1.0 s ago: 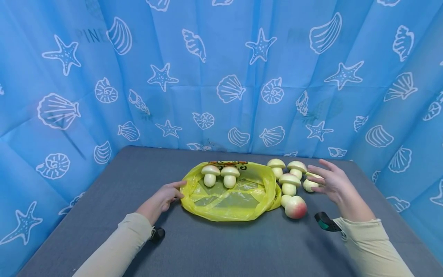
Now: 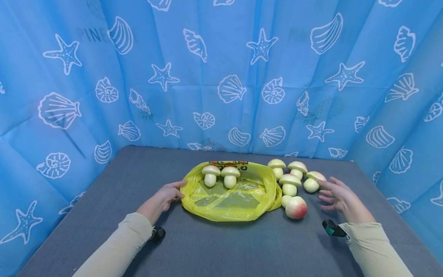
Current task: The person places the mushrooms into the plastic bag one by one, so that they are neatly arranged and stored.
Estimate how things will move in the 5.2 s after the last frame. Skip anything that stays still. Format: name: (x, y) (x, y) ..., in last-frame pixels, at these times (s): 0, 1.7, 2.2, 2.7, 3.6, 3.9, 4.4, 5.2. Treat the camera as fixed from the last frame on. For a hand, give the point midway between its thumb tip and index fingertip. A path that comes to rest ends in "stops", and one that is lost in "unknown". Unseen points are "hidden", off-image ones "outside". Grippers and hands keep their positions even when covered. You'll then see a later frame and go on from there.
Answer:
cream toy mushroom: (314, 182) (314, 183) (317, 182) (320, 180) (310, 170) (302, 170) (287, 173) (267, 178)

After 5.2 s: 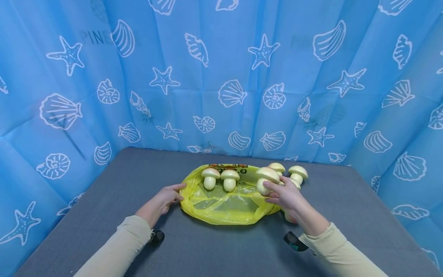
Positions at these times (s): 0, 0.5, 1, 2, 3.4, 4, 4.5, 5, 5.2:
cream toy mushroom: (267, 181) (257, 182) (253, 182) (250, 181) stops
right hand: (274, 179) (266, 182) (263, 184) (257, 181) (266, 180) (287, 173) (297, 175) (303, 189) (303, 197)

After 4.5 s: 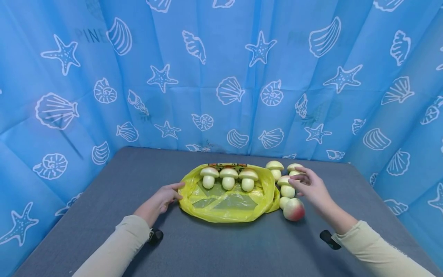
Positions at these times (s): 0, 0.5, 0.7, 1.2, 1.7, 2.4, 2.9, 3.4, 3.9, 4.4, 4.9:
cream toy mushroom with red-tipped cap: (292, 209) (292, 209) (292, 209) (292, 209) (292, 209) (292, 206) (293, 197) (289, 186) (286, 183) (282, 182) (275, 181)
right hand: (295, 174) (302, 188) (301, 196) (297, 207) (294, 209) (295, 206) (299, 191) (297, 179) (294, 172) (291, 167) (278, 173)

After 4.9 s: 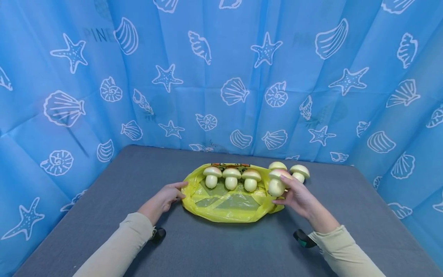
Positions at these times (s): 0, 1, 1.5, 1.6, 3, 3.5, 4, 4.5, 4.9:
cream toy mushroom with red-tipped cap: (279, 182) (262, 179) (251, 178) (249, 178) (218, 189) (208, 194) (204, 197) stops
right hand: (282, 174) (264, 172) (254, 169) (251, 170) (225, 184) (215, 191) (210, 193) (213, 195) (220, 195)

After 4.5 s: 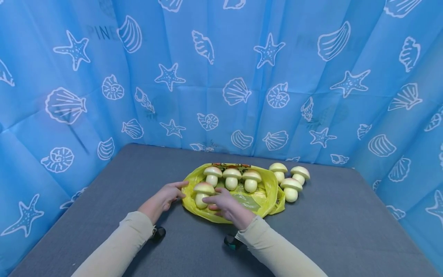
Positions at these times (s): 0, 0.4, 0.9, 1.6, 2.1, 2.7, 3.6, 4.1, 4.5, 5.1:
right hand: (214, 195) (221, 195) (234, 190) (256, 183) (272, 180) (285, 180) (297, 182) stops

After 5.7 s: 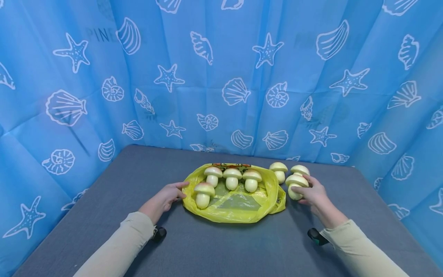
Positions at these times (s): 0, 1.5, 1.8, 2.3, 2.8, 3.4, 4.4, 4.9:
cream toy mushroom: (296, 187) (285, 188) (277, 188) (269, 190) (259, 192) (248, 193) (231, 198) (226, 199)
right hand: (304, 181) (294, 183) (286, 183) (277, 187) (267, 188) (255, 189) (238, 194) (232, 194)

